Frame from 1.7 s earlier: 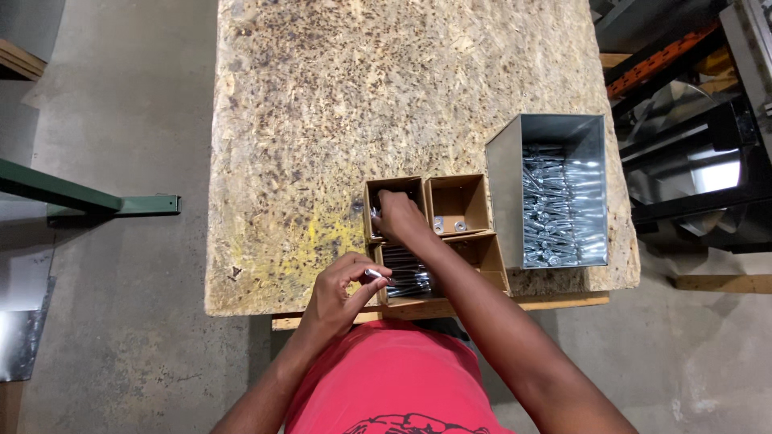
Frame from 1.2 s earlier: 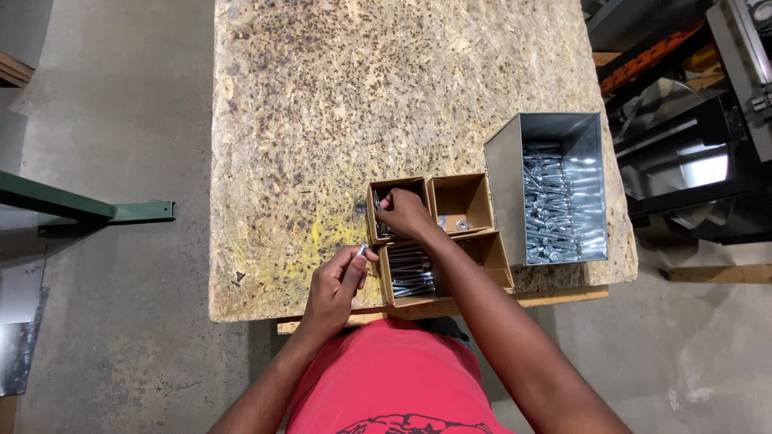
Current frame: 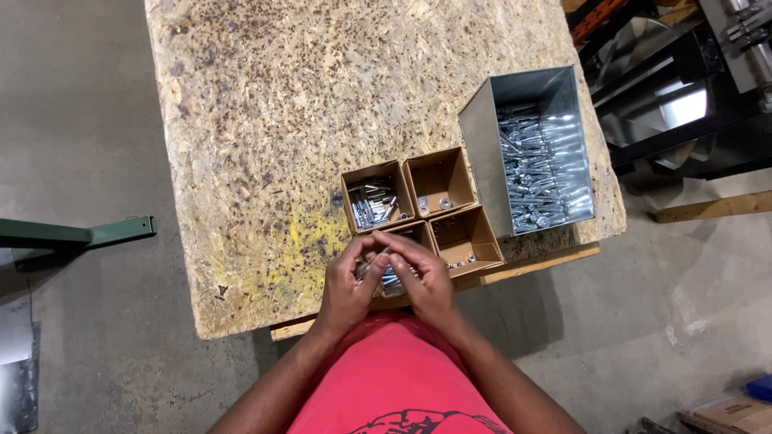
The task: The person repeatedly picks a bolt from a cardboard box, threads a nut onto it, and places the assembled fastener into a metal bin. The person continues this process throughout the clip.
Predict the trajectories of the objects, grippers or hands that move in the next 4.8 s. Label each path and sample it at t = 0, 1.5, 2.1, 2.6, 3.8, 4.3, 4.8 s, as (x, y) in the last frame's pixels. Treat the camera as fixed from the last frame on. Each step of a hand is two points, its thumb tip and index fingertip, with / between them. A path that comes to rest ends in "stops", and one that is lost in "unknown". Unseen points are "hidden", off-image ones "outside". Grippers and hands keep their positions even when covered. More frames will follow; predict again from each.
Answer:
steel bolt: (372, 258) (380, 242) (404, 249) (410, 267) (400, 278) (401, 283) (417, 295)
metal sleeve: (382, 252) (377, 250) (400, 253) hidden hidden hidden hidden
flat steel washer: hidden (438, 184) (417, 239) (414, 269) (402, 278) (405, 283) (422, 294)
small hex nut: hidden hidden hidden hidden hidden (441, 252) (429, 295)
left hand: (390, 258)/(391, 254) (374, 256)/(391, 243) (394, 260)/(410, 255) (403, 275)/(417, 277) (394, 284)/(408, 284) (394, 287)/(408, 290) (417, 291)/(430, 302)
right hand: (389, 259)/(377, 239) (441, 183)/(439, 177) (423, 233)/(419, 227) (420, 254)/(413, 251) (452, 237)/(452, 242) (448, 255)/(444, 246) (440, 301)/(433, 294)

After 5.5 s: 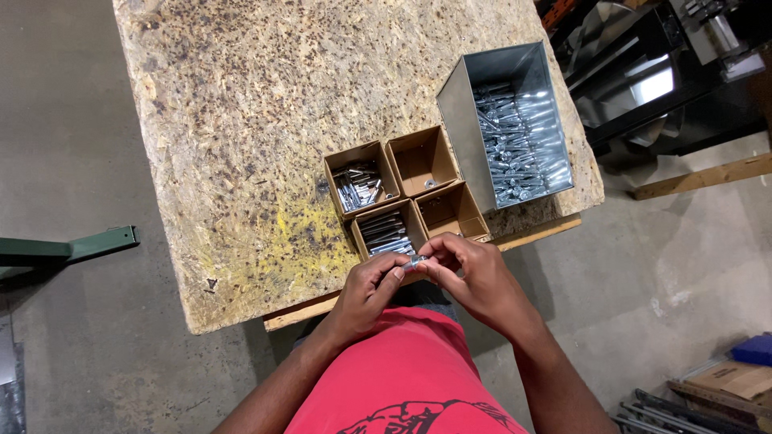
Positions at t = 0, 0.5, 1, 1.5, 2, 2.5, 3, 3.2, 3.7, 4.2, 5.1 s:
steel bolt: (408, 263) (405, 264) (402, 255) (388, 235) (399, 248) (392, 257) (393, 259) (396, 252) (409, 238) (381, 245) (365, 245)
metal sleeve: hidden hidden hidden hidden (397, 250) (392, 257) (393, 259) (396, 252) (408, 241) (379, 249) (362, 249)
left hand: (401, 263)/(417, 268) (398, 263)/(419, 260) (396, 259)/(414, 253) (380, 249)/(397, 239) (388, 259)/(401, 253) (374, 241)/(394, 242) (368, 220)/(401, 233) (368, 218)/(400, 229) (400, 239)/(410, 259) (363, 255)/(375, 277) (347, 256)/(362, 277)
right hand: (423, 263)/(423, 256) (421, 252)/(427, 262) (429, 251)/(426, 260) (459, 250)/(455, 251) (404, 252)/(400, 240) (409, 234)/(403, 239) (407, 235)/(391, 246) (416, 227)/(394, 237) (425, 224)/(399, 230) (397, 226)/(393, 228) (390, 227)/(393, 237)

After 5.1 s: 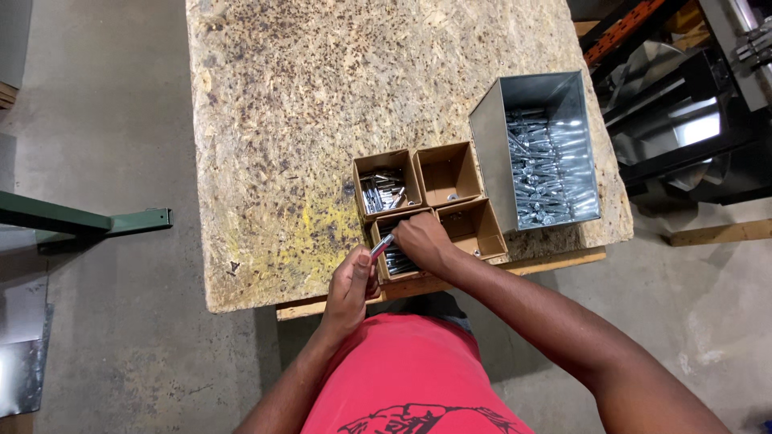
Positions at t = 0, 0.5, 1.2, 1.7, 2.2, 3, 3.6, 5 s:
steel bolt: (381, 246) (383, 243) (372, 250) (364, 252) (366, 247) (398, 248) (463, 228) (491, 201)
metal sleeve: (378, 250) (380, 247) (370, 253) (362, 255) (364, 249) (396, 250) (461, 230) (483, 204)
flat steel washer: hidden hidden hidden hidden hidden (413, 236) (482, 215) (495, 199)
left hand: (363, 254)/(374, 276) (366, 252)/(374, 276) (355, 259)/(366, 281) (346, 261)/(359, 283) (350, 256)/(363, 279) (379, 248)/(389, 275) (450, 221)/(456, 252) (479, 200)/(480, 227)
right hand: (408, 235)/(409, 245) (404, 240)/(408, 248) (400, 241)/(412, 247) (405, 241)/(417, 246) (403, 243)/(412, 249) (417, 226)/(417, 235) (490, 207)/(490, 218) (521, 184)/(510, 183)

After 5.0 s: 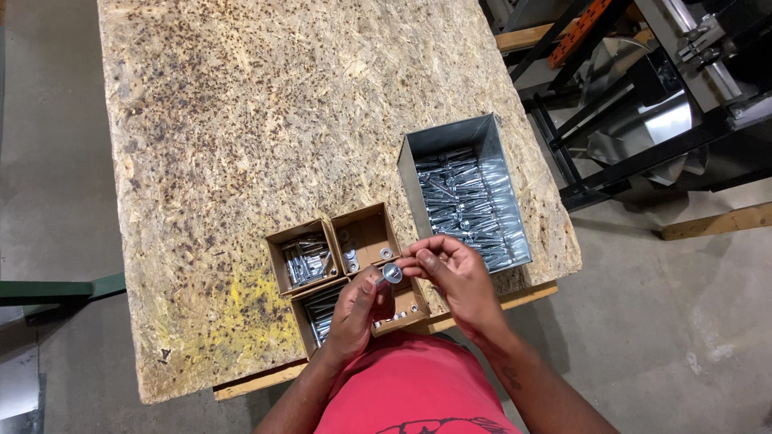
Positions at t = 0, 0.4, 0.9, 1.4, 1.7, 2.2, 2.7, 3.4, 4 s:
steel bolt: (387, 276) (391, 277) (400, 276) (400, 273) (399, 272) (402, 274) (403, 271) stops
metal sleeve: (380, 281) (385, 282) (396, 278) (398, 274) (398, 273) (400, 275) (400, 274) (396, 270) (394, 272)
flat steel washer: (392, 274) (397, 273) (407, 273) (409, 270) (409, 270) (409, 269) (410, 265) (404, 262) hidden
small hex nut: hidden (421, 258) (414, 271) (415, 267) (410, 265) (414, 266) (414, 262) (409, 258) (404, 260)
left hand: (370, 280)/(382, 302) (374, 280)/(385, 303) (384, 278)/(393, 301) (386, 274)/(394, 298) (386, 273)/(393, 296) (388, 276)/(396, 299) (388, 275)/(398, 296) (383, 273)/(395, 293) (383, 273)/(393, 291)
right hand: (418, 254)/(411, 251) (421, 266)/(421, 251) (418, 268)/(410, 262) (414, 280)/(408, 264) (426, 273)/(408, 261) (414, 275)/(415, 261) (410, 272)/(423, 264) (406, 264)/(411, 257) (401, 261)/(418, 249)

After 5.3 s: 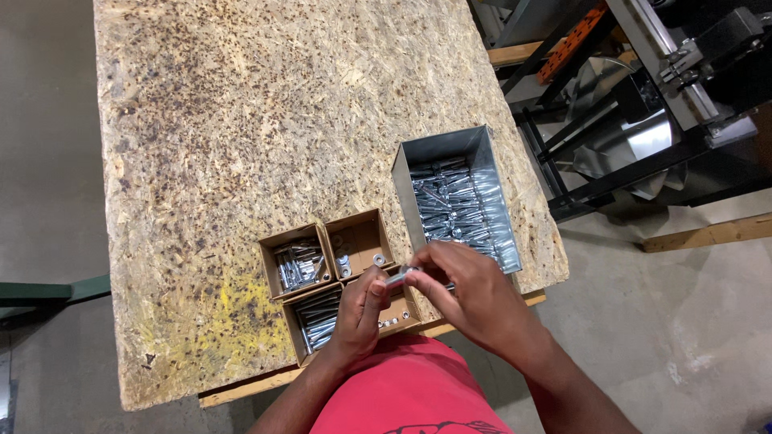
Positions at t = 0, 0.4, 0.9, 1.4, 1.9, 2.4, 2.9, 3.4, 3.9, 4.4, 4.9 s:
steel bolt: (397, 278) (404, 283) (420, 289) (433, 292) (441, 289) (453, 283) (450, 280) (442, 278) (438, 271) (467, 182) hidden
metal sleeve: (394, 280) (403, 283) (420, 289) (433, 292) (441, 289) (453, 283) (450, 280) (442, 278) (436, 273) (470, 185) hidden
flat steel washer: (405, 274) (417, 279) (433, 286) hidden hidden hidden hidden hidden (445, 265) (460, 177) hidden
small hex nut: (411, 270) (420, 278) (438, 285) hidden hidden hidden hidden hidden (447, 264) (459, 176) hidden
left hand: (377, 284)/(387, 301) (387, 287)/(393, 307) (403, 290)/(403, 312) (419, 293)/(414, 314) (428, 290)/(422, 312) (438, 283)/(432, 305) (434, 280)/(427, 304) (430, 280)/(423, 302) (433, 280)/(438, 296) (376, 274)/(379, 261) (302, 275)/(298, 262)
right hand: (408, 277)/(416, 274) (419, 270)/(421, 263) (433, 269)/(452, 289) (449, 282)/(468, 298) (458, 282)/(465, 291) (466, 264)/(485, 287) (467, 266)/(481, 284) (457, 268)/(471, 284) (440, 273)/(428, 270) (462, 183)/(454, 176) (456, 164)/(460, 157)

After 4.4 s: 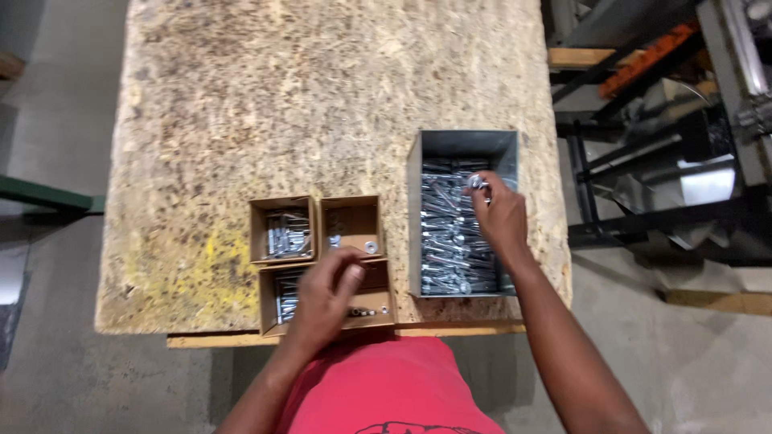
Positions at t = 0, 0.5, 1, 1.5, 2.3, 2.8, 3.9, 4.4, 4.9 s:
metal sleeve: hidden hidden hidden hidden (301, 219) (248, 227) (323, 289) (370, 305) (399, 307)
steel bolt: hidden hidden hidden hidden hidden (284, 301) (303, 290) (352, 303) (394, 301)
left hand: (357, 266)/(364, 253) (287, 246)/(287, 232) (306, 241)/(302, 226) (302, 231)/(308, 231) (295, 235)/(302, 231) (243, 234)/(241, 207) (271, 291)/(294, 285) (343, 307)/(351, 300) (361, 249)/(364, 245)
right hand: (477, 189)/(469, 180) (480, 166)/(485, 159) (312, 302)/(300, 288) (312, 296)/(311, 304) (285, 312)/(286, 304) (294, 289)/(299, 272) (353, 287)/(366, 276) (383, 303)/(381, 292) (405, 297)/(392, 300)

